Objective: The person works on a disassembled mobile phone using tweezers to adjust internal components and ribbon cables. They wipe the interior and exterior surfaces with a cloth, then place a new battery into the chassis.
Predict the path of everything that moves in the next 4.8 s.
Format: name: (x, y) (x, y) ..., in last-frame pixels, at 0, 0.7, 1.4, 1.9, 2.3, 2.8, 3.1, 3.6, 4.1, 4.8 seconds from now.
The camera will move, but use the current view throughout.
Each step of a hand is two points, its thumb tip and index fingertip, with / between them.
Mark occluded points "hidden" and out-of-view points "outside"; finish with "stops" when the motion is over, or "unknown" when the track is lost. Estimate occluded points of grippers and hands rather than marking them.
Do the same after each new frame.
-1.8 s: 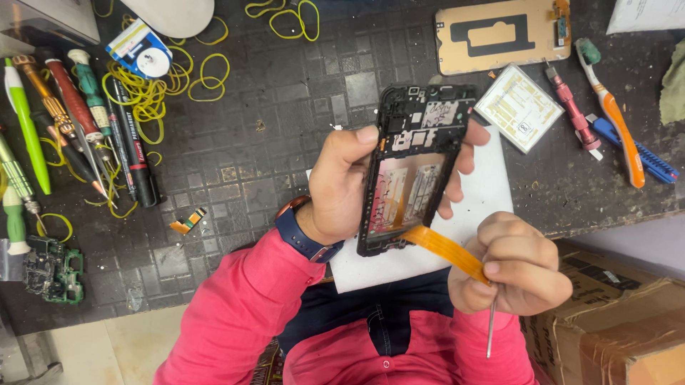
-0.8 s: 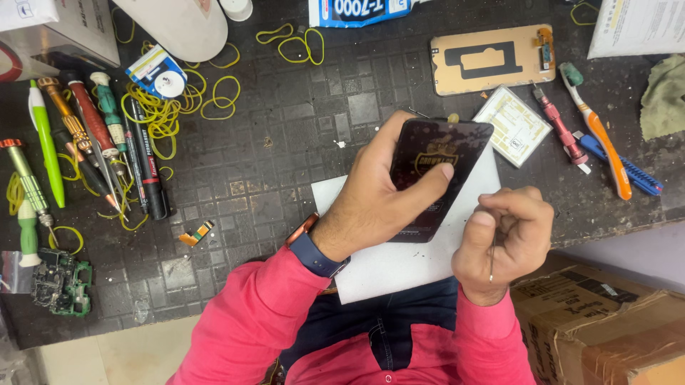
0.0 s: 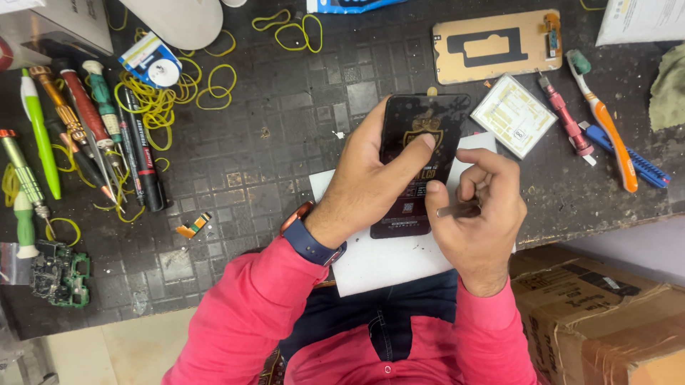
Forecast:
black disassembled phone with orange ribbon cable: (421, 166) (411, 161) (392, 167) (391, 177) (361, 177) (398, 202) (415, 203) (446, 212) (452, 202) (380, 163)
silver metal tweezers: (460, 211) (530, 199) (535, 202) (510, 194) (534, 246) (485, 342) (509, 345) (561, 336) (583, 318) (466, 250)
left hand: (430, 138)/(433, 118) (405, 115)/(422, 117) (383, 101)/(410, 106) (374, 99)/(407, 119) (323, 103)/(387, 142) (338, 113)/(424, 156) (375, 119)/(445, 156) (403, 144)/(434, 157) (402, 145)/(434, 159) (344, 158)/(379, 140)
right hand: (433, 180)/(467, 155) (496, 185)/(497, 174) (527, 204)/(516, 160) (493, 195)/(495, 170) (503, 246)/(495, 218) (421, 303)/(447, 272) (439, 279)/(477, 276) (498, 251)/(534, 258) (502, 227)/(557, 224) (454, 212)/(464, 213)

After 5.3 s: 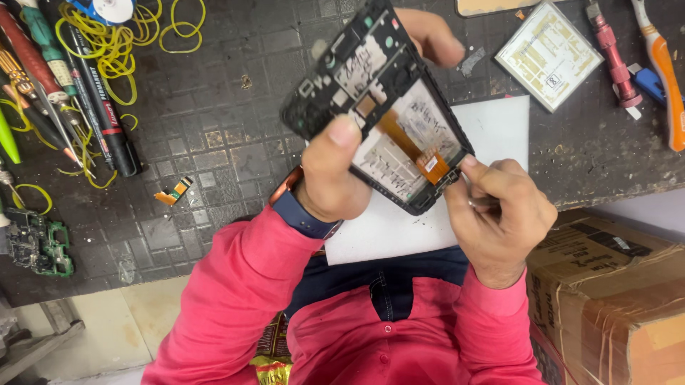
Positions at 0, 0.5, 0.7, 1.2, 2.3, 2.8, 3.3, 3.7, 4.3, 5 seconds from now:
black disassembled phone with orange ribbon cable: (380, 112) (405, 99) (423, 91) (422, 97) (417, 97) (416, 93) (397, 88) (420, 74) (439, 85) (437, 86)
silver metal tweezers: (484, 202) (485, 216) (467, 206) (473, 217) (466, 215) (477, 223) hidden hidden hidden (526, 61)
left hand: (343, 125)/(425, 85) (323, 70)/(462, 77) (383, 75)/(474, 89) (415, 128)/(479, 94) (427, 99)/(472, 95) (438, 132)/(471, 90) (434, 112)/(455, 78) (454, 113)/(478, 73) (458, 159)/(479, 92) (457, 111)/(479, 84)
right hand: (460, 174)/(477, 171) (445, 175)/(474, 179) (433, 179)/(464, 188) (433, 179)/(468, 190) (431, 182)/(464, 187) (441, 192)/(463, 195) (544, 154)/(553, 164) outside (472, 13)/(498, 26) (483, 17)/(503, 32)

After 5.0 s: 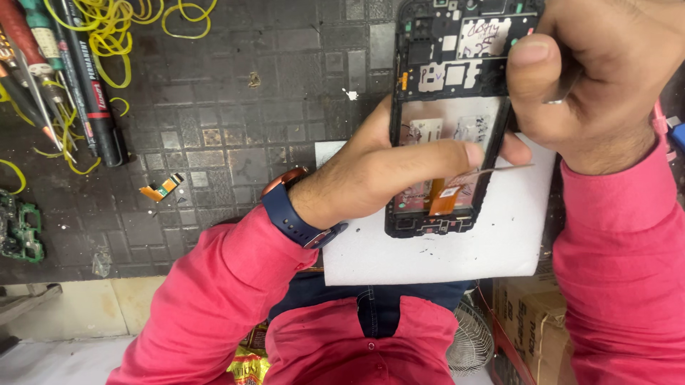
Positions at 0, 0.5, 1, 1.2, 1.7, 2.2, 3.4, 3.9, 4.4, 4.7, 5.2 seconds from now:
black disassembled phone with orange ribbon cable: (455, 115) (453, 117) (456, 116) (454, 116) (453, 118) (452, 119) (455, 119) (454, 120) (454, 120) (453, 121) (469, 131)
silver metal tweezers: (557, 102) (559, 102) (569, 98) (571, 96) (563, 99) (563, 98) (624, 67) (633, 60) (642, 53) (628, 61) (635, 96)
left hand: (473, 154)/(502, 126) (466, 143)/(497, 129) (464, 140)/(493, 133) (464, 138)/(496, 131) (463, 140)/(493, 132) (459, 140)/(492, 132) (462, 157)/(489, 139) (470, 168)/(501, 134) (471, 168)/(498, 137) (459, 172)/(493, 138) (467, 175)/(499, 139)
right hand: (518, 47)/(536, 62) (520, 46)/(538, 64) (524, 45)/(549, 67) (528, 38)/(546, 64) (519, 45)/(546, 69) (524, 42)/(538, 66) (567, 33)/(553, 46) (590, 25)/(564, 45) (610, 9)/(574, 36) (616, 16)/(578, 37) (610, 25)/(581, 42)

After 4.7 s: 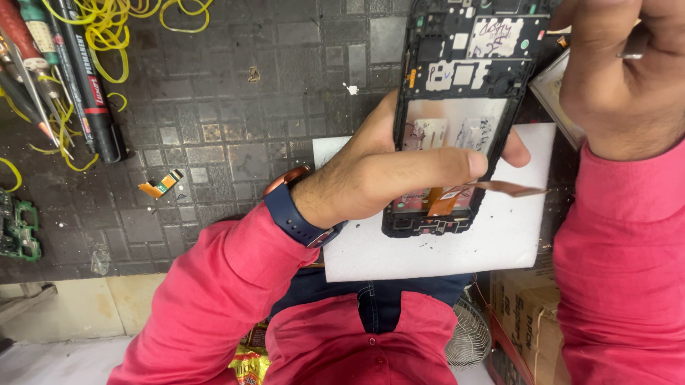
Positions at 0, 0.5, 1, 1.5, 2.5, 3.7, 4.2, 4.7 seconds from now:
black disassembled phone with orange ribbon cable: (456, 115) (473, 126) (487, 126) (481, 127) (479, 132) (477, 86) (479, 77) (475, 86)
silver metal tweezers: (632, 55) (637, 90) (624, 89) (620, 95) (614, 104) outside outside outside
left hand: (466, 167)/(499, 132) (479, 171)/(508, 134) (462, 181)/(501, 156) (450, 163)/(492, 164) (382, 78)/(498, 122) (449, 132)/(447, 34) (451, 104)/(451, 55) (455, 103)/(452, 61)
right hand: (620, 9)/(581, 29) (614, 18)/(584, 35) (592, 39)/(570, 55) (597, 50)/(580, 51) (592, 84)/(580, 48) outside/(543, 29) (578, 29)/(545, 23) (577, 15)/(551, 28)

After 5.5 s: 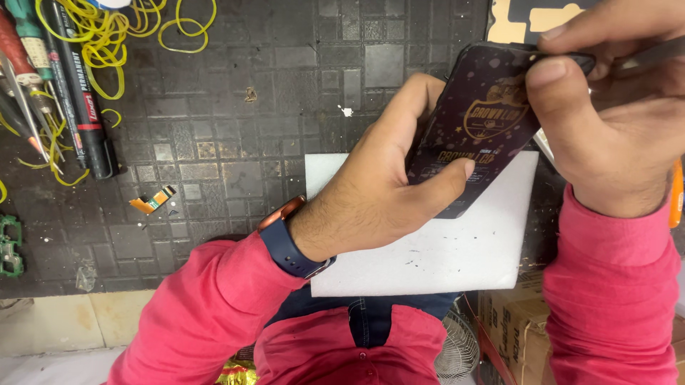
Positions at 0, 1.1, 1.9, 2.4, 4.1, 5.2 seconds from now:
black disassembled phone with orange ribbon cable: (487, 128) (490, 130) (489, 129) (474, 146) (429, 198) (434, 197)
silver metal tweezers: (648, 56) (565, 159) (573, 151) hidden hidden hidden
olive green cleaning cloth: hidden hidden hidden hidden outside (516, 201)
left hand: (471, 164)/(463, 129) (471, 163)/(466, 128) (474, 166)/(471, 129) (457, 134)/(473, 98) (435, 178)/(459, 140) (452, 184)/(480, 131)
right hand: (540, 75)/(564, 54) (518, 121)/(538, 109) (529, 128)/(573, 97) (598, 85)/(625, 65) (636, 187)/(655, 180) unknown

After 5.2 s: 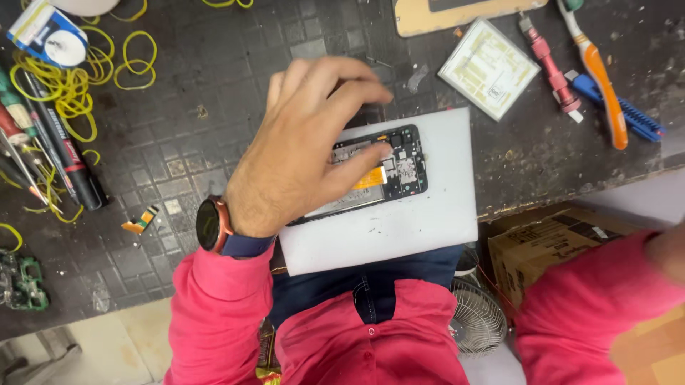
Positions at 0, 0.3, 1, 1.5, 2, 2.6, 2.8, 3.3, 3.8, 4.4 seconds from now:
black disassembled phone with orange ribbon cable: (359, 173) (384, 190) stops
silver metal tweezers: hidden (514, 230) (539, 175) (488, 226) (520, 228) (512, 231) (528, 233) (532, 249) (539, 239) (490, 190)
olive green cleaning cloth: (433, 160) (382, 190) (390, 150) (396, 155) (398, 176) (392, 183) (390, 188) (383, 213) (390, 167) (383, 170)
left hand: (383, 161)/(385, 110) (389, 211)/(410, 140) (377, 153)/(396, 123) (384, 163)/(400, 140) (395, 179)/(413, 158) (390, 194)/(414, 159) (401, 227)/(421, 154) (405, 222)/(442, 181) (425, 184)/(429, 161) (403, 188)/(422, 154)

